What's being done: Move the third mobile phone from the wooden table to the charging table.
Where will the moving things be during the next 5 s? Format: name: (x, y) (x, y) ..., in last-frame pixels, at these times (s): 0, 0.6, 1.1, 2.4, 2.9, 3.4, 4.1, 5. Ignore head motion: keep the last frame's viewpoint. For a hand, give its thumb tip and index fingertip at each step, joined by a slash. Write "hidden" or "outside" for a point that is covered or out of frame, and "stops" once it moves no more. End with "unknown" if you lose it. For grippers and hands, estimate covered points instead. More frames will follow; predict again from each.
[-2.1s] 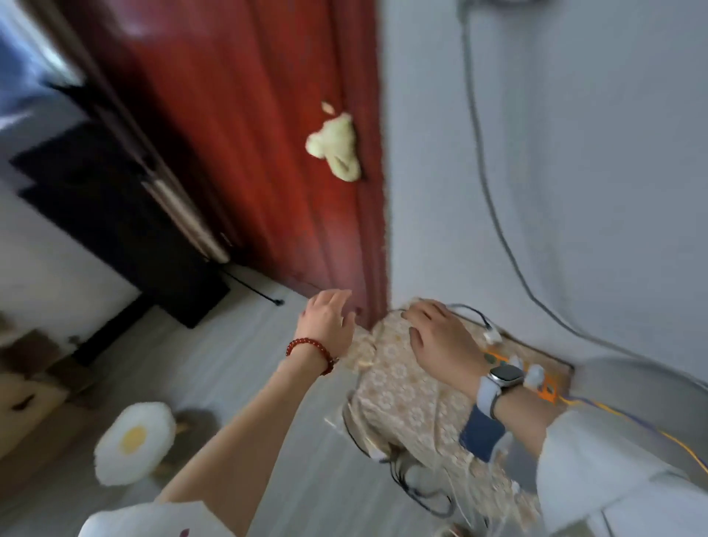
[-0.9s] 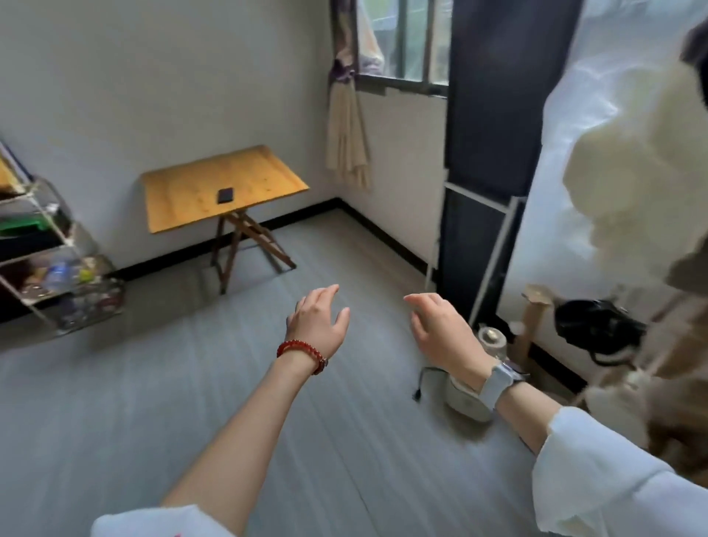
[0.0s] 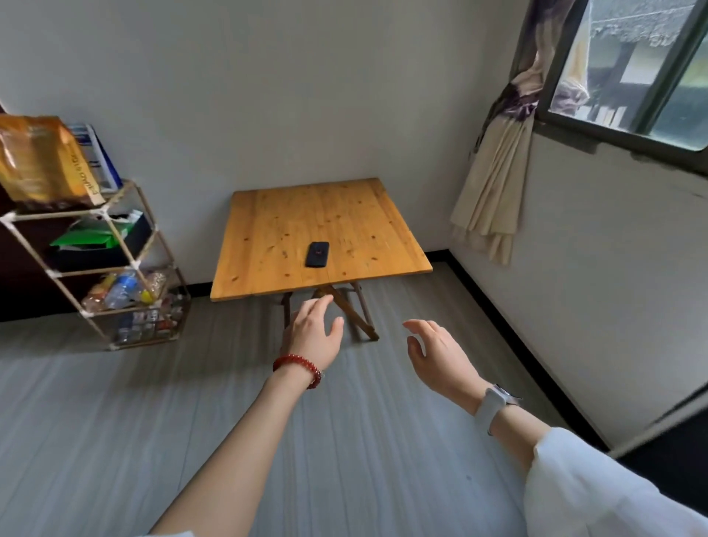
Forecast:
black phone with red spider case: (317, 255) (317, 255) (317, 251) (401, 284) outside hidden hidden hidden
left hand: (338, 315)/(331, 294) (303, 247)/(296, 240) (285, 255)/(282, 246) (393, 262)/(398, 264) (574, 507)/(589, 520) unknown
right hand: (412, 337)/(405, 322) (347, 246)/(345, 245) (315, 248)/(326, 253) (386, 281)/(412, 281) outside unknown

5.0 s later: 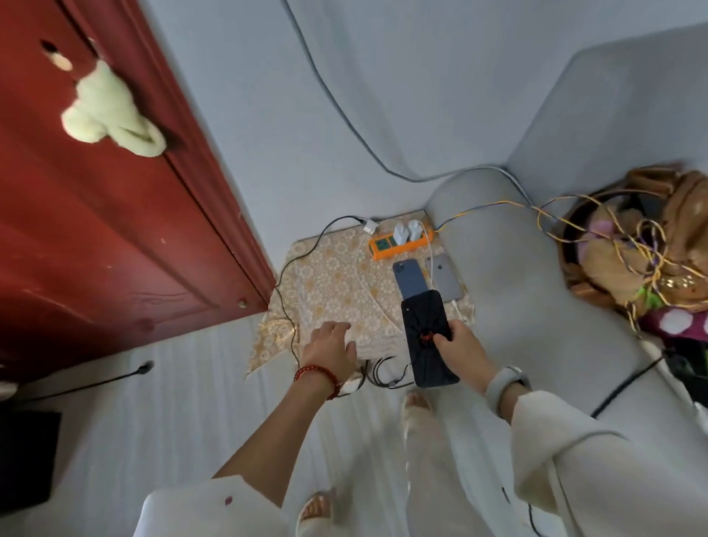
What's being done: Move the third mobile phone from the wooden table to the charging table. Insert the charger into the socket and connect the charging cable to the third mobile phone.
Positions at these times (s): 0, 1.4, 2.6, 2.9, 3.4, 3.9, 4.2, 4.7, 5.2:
black phone with red spider case: (428, 338) (384, 294) stops
white charger plug: (371, 227) (371, 227) (356, 234) (368, 265) (375, 233) (388, 240) stops
black braided multi-head charging cable: (279, 290) (279, 290) (339, 284) (347, 282) (329, 279) (336, 284) (331, 282) (328, 286) (326, 285)
left hand: (350, 340)/(346, 322) (354, 299)/(355, 294) (346, 238)/(352, 237) (350, 235)/(355, 234) (343, 236)/(342, 236) (347, 242)/(348, 245) (343, 241)/(343, 244) (339, 249)/(338, 249) (335, 247)/(335, 250)
right hand: (434, 334)/(436, 332) (393, 282)/(389, 274) (371, 244)/(362, 225) (366, 255)/(363, 254) (380, 210)/(376, 216) (395, 226)/(393, 229) stops

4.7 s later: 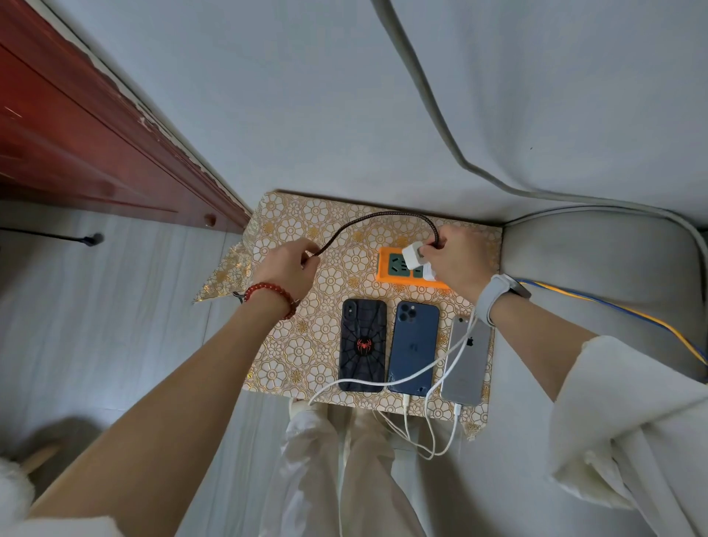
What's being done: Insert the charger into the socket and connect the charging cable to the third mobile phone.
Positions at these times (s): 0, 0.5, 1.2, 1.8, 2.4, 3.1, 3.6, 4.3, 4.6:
black braided multi-head charging cable: (321, 250) (316, 248) (315, 243) (320, 235) (320, 236) (262, 312) (264, 310) (262, 340) (160, 372)
left hand: (314, 252)/(317, 246) (307, 247)/(310, 249) (309, 242)/(312, 244) (313, 238)/(316, 240) (313, 239)/(316, 238) (265, 322)/(272, 326) (268, 285)/(275, 288) (245, 390)/(261, 403) (137, 354)/(147, 365)
right hand: (427, 243)/(434, 249) (425, 246)/(428, 247) (420, 248)/(429, 257) (413, 255)/(423, 257) (410, 255)/(416, 255) (346, 334)/(337, 314) (255, 387)/(268, 352) (304, 313)/(289, 310) (250, 459)/(217, 421)

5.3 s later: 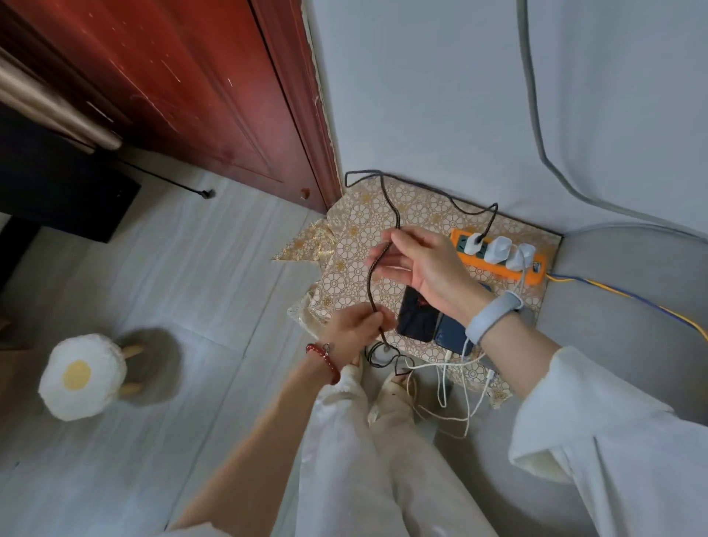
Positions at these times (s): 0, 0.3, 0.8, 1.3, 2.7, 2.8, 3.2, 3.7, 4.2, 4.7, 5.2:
black braided multi-head charging cable: (374, 266) (311, 271) (338, 307) (322, 293) (322, 295) (340, 322) (352, 322) (375, 338) (387, 339) (390, 330) (378, 373)
left hand: (379, 317)/(394, 314) (286, 256)/(295, 254) (346, 322)/(336, 289) (285, 296)/(281, 274) (288, 304)/(295, 295) (327, 318)/(331, 303) (369, 318)/(369, 318) (368, 335)/(367, 336) (361, 322)/(364, 325) (381, 299)/(380, 288) (362, 356)/(352, 360)
right hand: (392, 236)/(378, 238) (379, 333)/(372, 349) (379, 312)/(378, 332) (426, 312)/(421, 326) (418, 311)/(421, 322) (410, 313)/(410, 323) (395, 321)/(398, 315) (431, 267)/(419, 264) (397, 288)/(400, 289) (382, 320)/(392, 325) (407, 355)/(399, 364)

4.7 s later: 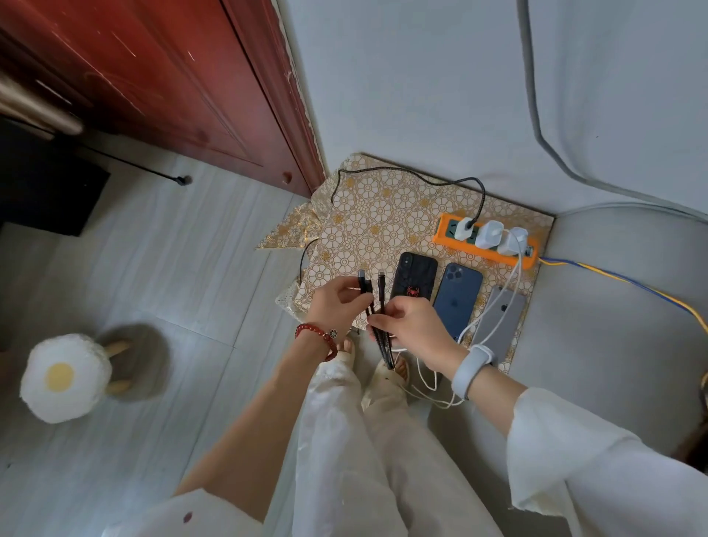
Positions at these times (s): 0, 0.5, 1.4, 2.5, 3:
black phone with red spider case: (413, 286) (413, 286) (400, 282) (384, 249) (391, 254)
black braided multi-head charging cable: (378, 327) (368, 366) (410, 335) (371, 335) (372, 337)
left hand: (368, 294)/(366, 283) (352, 350)/(341, 354) (387, 294)/(390, 289) (368, 263)/(375, 259) (372, 270)/(378, 263)
right hand: (370, 316)/(380, 323) (397, 348)/(390, 358) (418, 296)/(408, 298) (388, 303)/(377, 313) (389, 307)/(378, 322)

